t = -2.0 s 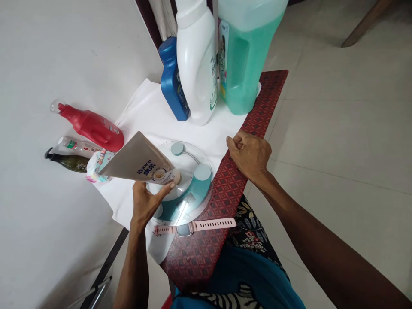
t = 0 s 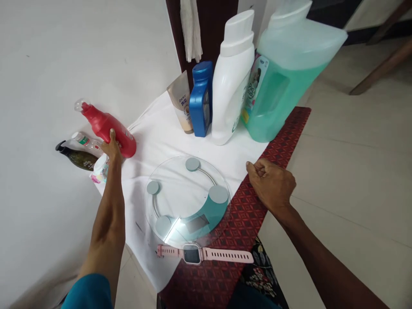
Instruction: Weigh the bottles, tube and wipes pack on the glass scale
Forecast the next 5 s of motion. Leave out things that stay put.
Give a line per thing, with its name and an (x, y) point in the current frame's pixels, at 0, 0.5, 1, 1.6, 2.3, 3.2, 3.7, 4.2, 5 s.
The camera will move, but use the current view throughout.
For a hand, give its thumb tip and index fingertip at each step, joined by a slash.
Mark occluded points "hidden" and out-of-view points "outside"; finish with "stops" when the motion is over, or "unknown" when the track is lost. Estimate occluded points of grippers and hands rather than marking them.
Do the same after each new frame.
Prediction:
red detergent bottle: (110, 130) (100, 149) (147, 182) (159, 181) (149, 164) (162, 105) (164, 100) stops
pastel wet wipes pack: (100, 170) (100, 170) (100, 170) (100, 170) (100, 170) (100, 170) (100, 170) (125, 178) (187, 198)
left hand: (106, 127)/(113, 139) (98, 151)/(103, 170) (140, 203)/(135, 220) (122, 217)/(139, 213) (135, 177)/(132, 201) (149, 103)/(158, 118) (153, 121)/(145, 123) unknown

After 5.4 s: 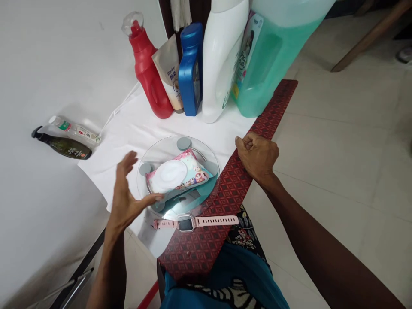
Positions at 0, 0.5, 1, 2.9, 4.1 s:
pastel wet wipes pack: (179, 175) (183, 174) (225, 125) (229, 125) (229, 125)
small clear bottle with white cap: (75, 130) (75, 130) (75, 130) (76, 130) (159, 165)
left hand: (166, 194)/(137, 151) (183, 190)/(166, 161) (221, 142)/(204, 116) (86, 122)/(64, 127) (171, 161)/(162, 151)
right hand: (238, 140)/(245, 148) (238, 139)/(246, 147) (260, 127)/(253, 144) (242, 139)/(244, 149) (245, 134)/(249, 147)

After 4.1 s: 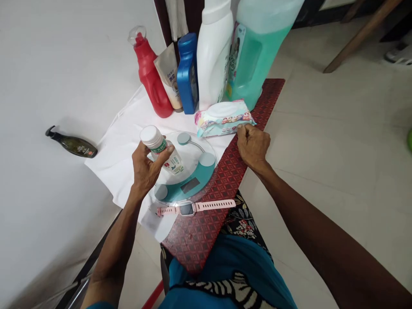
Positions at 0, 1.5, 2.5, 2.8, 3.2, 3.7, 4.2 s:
small clear bottle with white cap: (162, 150) (182, 98) (180, 102) stops
dark green pump bottle: (75, 145) (75, 145) (75, 143) (75, 142) (87, 137) (156, 158) (161, 154)
left hand: (173, 146)/(164, 140) (190, 109)/(176, 102) unknown
right hand: (239, 126)/(243, 138) (243, 124)/(246, 135) (235, 131)/(240, 141) (239, 130)/(239, 140) (239, 128)/(239, 137) (239, 128)/(234, 136) (239, 127)/(235, 136)

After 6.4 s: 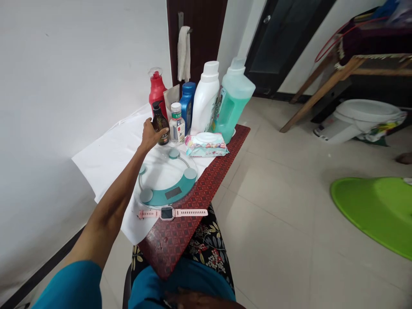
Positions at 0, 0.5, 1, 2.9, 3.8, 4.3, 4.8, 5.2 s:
red detergent bottle: (158, 93) (158, 93) (158, 93) (158, 93) (161, 97) (154, 108) (130, 127) (153, 149)
dark green pump bottle: (160, 125) (151, 127) (152, 158) (86, 132) (85, 128) stops
left hand: (167, 130)/(154, 120) (157, 128)/(146, 125) (162, 166)/(150, 157) (99, 136)/(83, 136) (163, 109)/(155, 108) (151, 110)/(147, 116) (126, 139)/(117, 148) (144, 163)/(131, 172)
right hand: outside (214, 292)/outside (200, 177)/(210, 198) (190, 178)/(200, 194) stops

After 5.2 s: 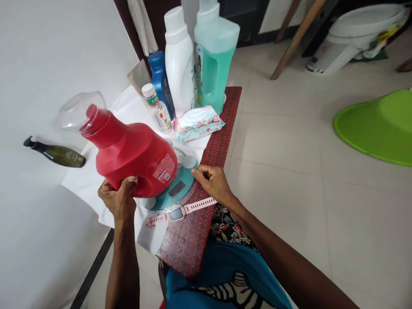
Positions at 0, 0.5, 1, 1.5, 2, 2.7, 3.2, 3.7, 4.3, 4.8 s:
red detergent bottle: (134, 156) (134, 158) (94, 143) (74, 138) (72, 128) stops
small clear bottle with white cap: (158, 109) (158, 109) (158, 109) (158, 109) (158, 109) (138, 109) (141, 161) (144, 165) (115, 165) (66, 158)
left hand: (131, 175)/(121, 190) (120, 180)/(119, 183) (90, 153)/(90, 167) (75, 137)/(74, 145) unknown

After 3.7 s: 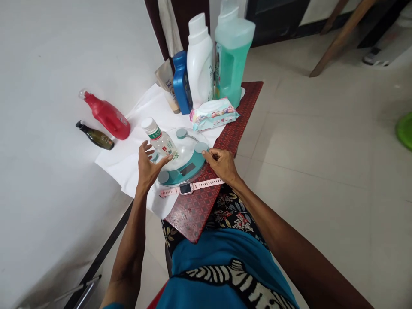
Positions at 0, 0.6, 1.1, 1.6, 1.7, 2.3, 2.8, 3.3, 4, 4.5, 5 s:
pastel wet wipes pack: (214, 114) (214, 114) (214, 114) (214, 114) (214, 114) (217, 112) (171, 131) (177, 151) (138, 139) (126, 137) (130, 130)
small clear bottle with white cap: (162, 143) (141, 141) (104, 137) (104, 131) stops
left hand: (170, 156)/(149, 141) (152, 149)/(144, 148) (115, 142)/(107, 146) unknown

